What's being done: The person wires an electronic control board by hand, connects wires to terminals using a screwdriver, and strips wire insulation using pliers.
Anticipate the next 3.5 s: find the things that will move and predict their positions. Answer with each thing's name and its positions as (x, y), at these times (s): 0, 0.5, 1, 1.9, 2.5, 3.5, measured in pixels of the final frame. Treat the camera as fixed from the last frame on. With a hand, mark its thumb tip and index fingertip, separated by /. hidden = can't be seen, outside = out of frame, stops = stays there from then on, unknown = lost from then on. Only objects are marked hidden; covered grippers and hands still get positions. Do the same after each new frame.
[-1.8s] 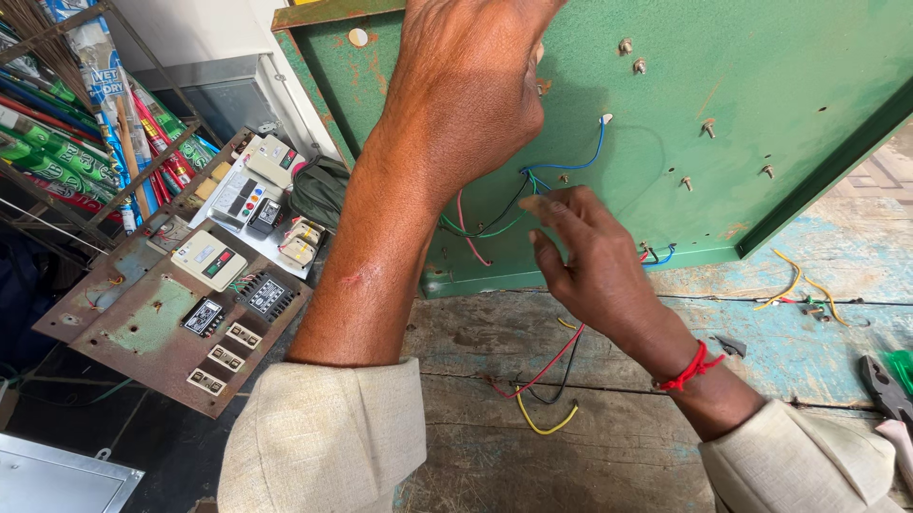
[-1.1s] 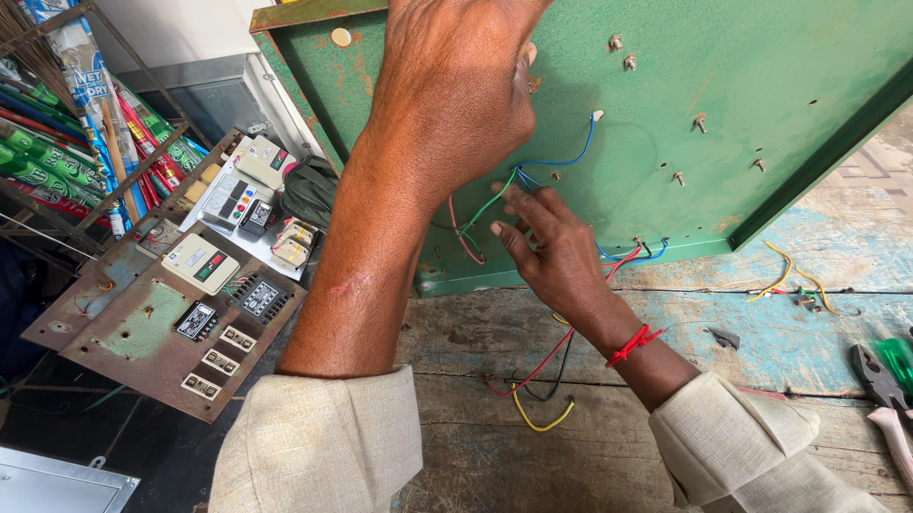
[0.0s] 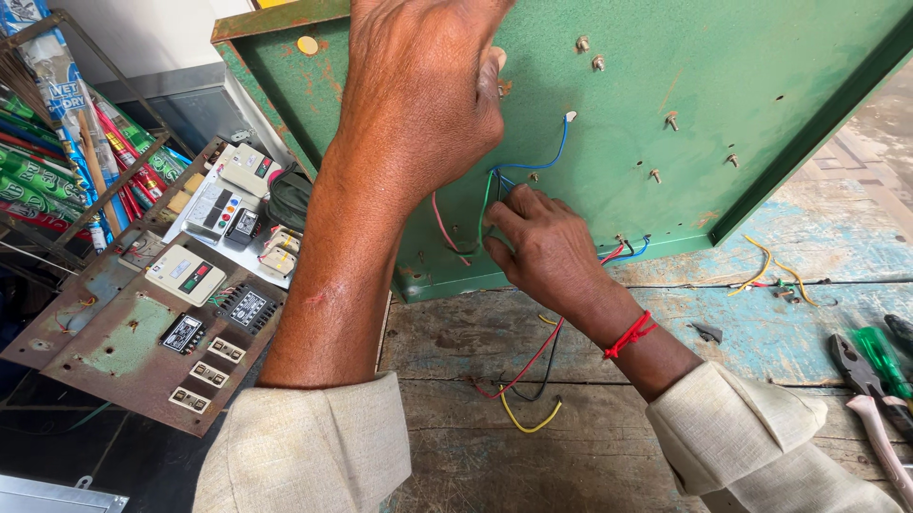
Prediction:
short black wire: (462, 252) (535, 211) (527, 170) (524, 182) (513, 211) (514, 202)
left hand: (480, 60)/outside (483, 65)/outside (493, 74)/outside (503, 76)/outside (503, 70)/outside (510, 79)/outside
right hand: (492, 244)/(495, 221) (568, 253)/(558, 235) (552, 175)/(546, 159) (529, 129)/(530, 139) (513, 152)/(526, 155) (522, 165)/(532, 154)

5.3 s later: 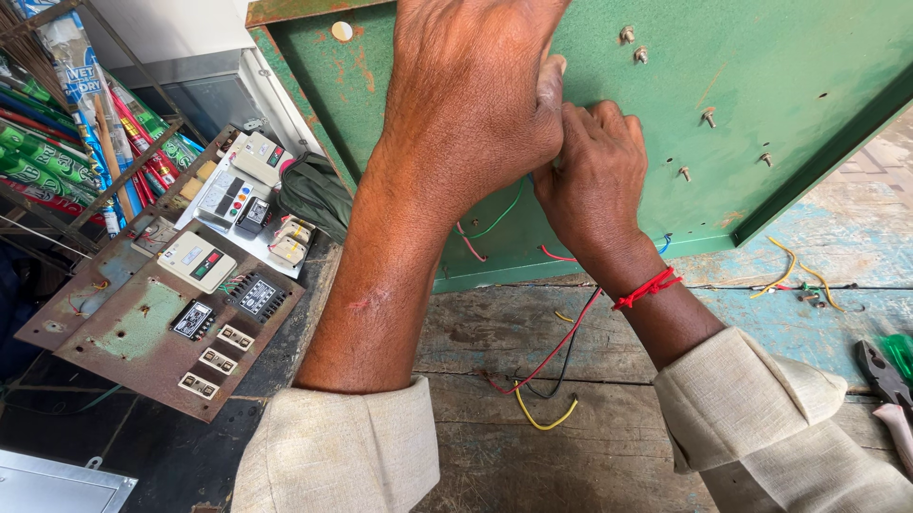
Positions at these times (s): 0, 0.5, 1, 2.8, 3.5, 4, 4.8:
green metal control board: hidden (591, 109) (600, 111) (622, 100) (606, 108) (599, 108) (588, 110)
green wire: (498, 219) (498, 219) (498, 219) hidden (486, 170) (471, 181) (452, 167)
short blue wire: (607, 136) (607, 136) (579, 146) (592, 167) stops
right hand: (536, 150)/(552, 138) (566, 174)/(617, 155) (575, 134)/(576, 166) (499, 260)/(494, 213) (490, 209)/(506, 208) (471, 214)/(488, 218) (458, 192)/(471, 184)

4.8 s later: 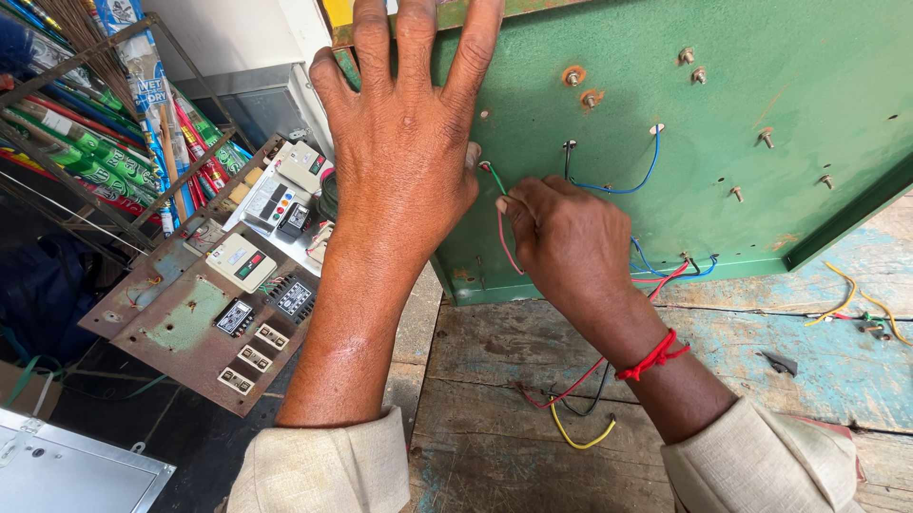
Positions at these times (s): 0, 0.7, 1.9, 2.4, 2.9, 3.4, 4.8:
green wire: (499, 182) (491, 167) (527, 210) stops
pair of long blue wires: (641, 256) (641, 256) (641, 256) (585, 232) (611, 252) (605, 239) (605, 239)
pink wire: (502, 232) (502, 232) (469, 323) (466, 330) stops
long red wire: (588, 373) (588, 373) (588, 373) (588, 373) (588, 373) (671, 360) (679, 383)
long black wire: (599, 388) (599, 388) (599, 388) (599, 388) (599, 388) (654, 349) (703, 402)
left hand: (457, 152)/outside (464, 153)/outside (453, 137)/(486, 0) (454, 135)/outside (447, 140)/(464, 8) (432, 144)/(439, 29) (436, 153)/(426, 47)
right hand: (505, 206)/(517, 199) (509, 185)/(502, 171) (506, 313)/(513, 291) (572, 238)/(580, 226) (605, 265)/(618, 262) (654, 306)/(660, 304) (673, 317)/(655, 321)

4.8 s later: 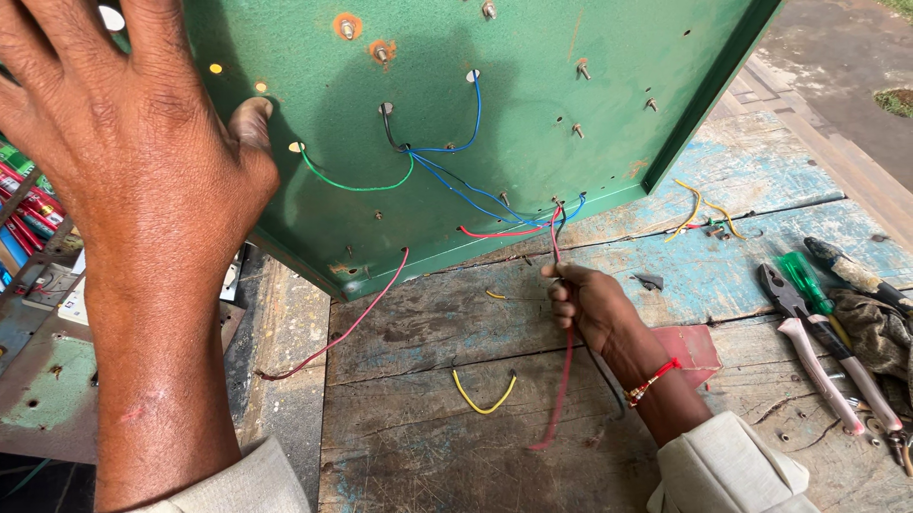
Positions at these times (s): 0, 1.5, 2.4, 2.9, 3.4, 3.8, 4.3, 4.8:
green metal control board: (449, 97) (444, 107) (480, 143) (693, 322) (648, 431) (617, 431) (603, 427) (600, 432)
long red wire: (569, 335) (531, 317) (538, 338) (538, 338) hidden hidden hidden hidden
long black wire: (591, 349) (492, 311) (492, 311) (492, 311) hidden hidden hidden hidden
left hand: (230, 149)/(144, 10) (238, 145)/(148, 25) (343, 106)/(288, 48) (501, 367)/(406, 375) outside/(536, 511) outside outside outside/(616, 462)
right hand: (560, 267)/(545, 275) (549, 291)/(546, 270) (778, 248)/(788, 219) (882, 362)/outside outside/(766, 502) outside outside/(673, 507) outside/(693, 391)

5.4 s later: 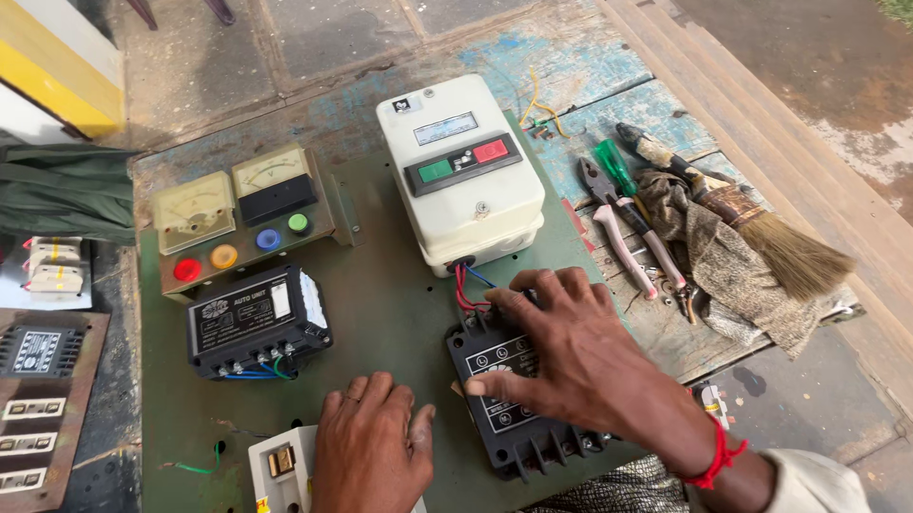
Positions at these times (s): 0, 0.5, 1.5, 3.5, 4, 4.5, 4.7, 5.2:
green-handled screwdriver: (628, 188) (623, 167) hidden (492, 148) (484, 145) (477, 142) (474, 140) (486, 125)
left hand: (424, 417)/(410, 408) (446, 426)/(423, 416) (482, 424)/(461, 425) (473, 202)/(467, 177) (358, 284)/(356, 261) (470, 208)/(461, 181) (504, 181)/(494, 160) (504, 182)/(509, 178)
right hand: (474, 385)/(494, 290) (625, 171)/(648, 168) (587, 79)/(567, 140) (514, 30)/(491, 85) unknown

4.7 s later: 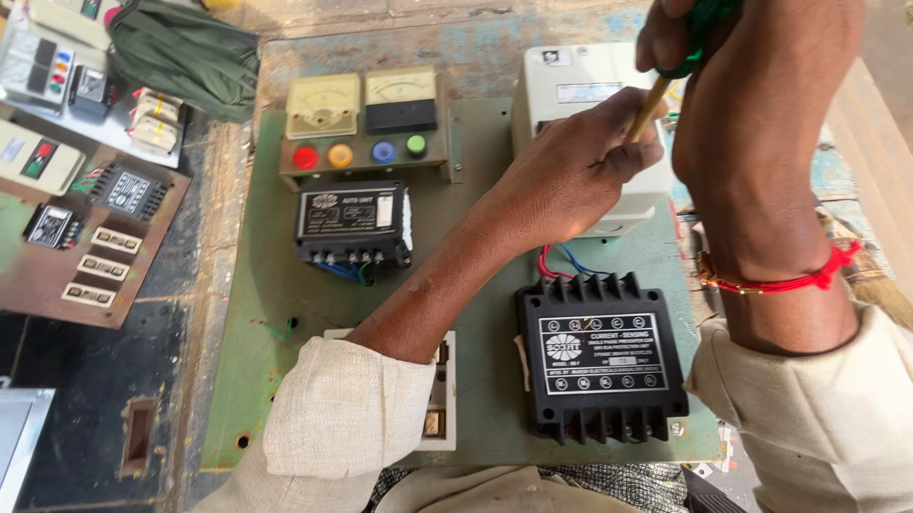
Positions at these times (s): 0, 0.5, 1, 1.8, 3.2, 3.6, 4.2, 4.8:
green-handled screwdriver: (665, 83) (701, 66) (684, 66) (725, 42) (749, 39) (770, 43) (766, 43) (752, 50)
left hand: (657, 142)/(650, 116) (656, 144)/(659, 141) (654, 146)/(656, 135) (676, 130)/(670, 124) (686, 129)/(675, 133) (699, 134)/(689, 130) (691, 129)/(700, 113) (698, 133)/(679, 134)
right hand: outside/(696, 33) outside/(727, 9) outside/(677, 25) outside outside outside/(814, 1) outside/(770, 21) outside/(795, 8)

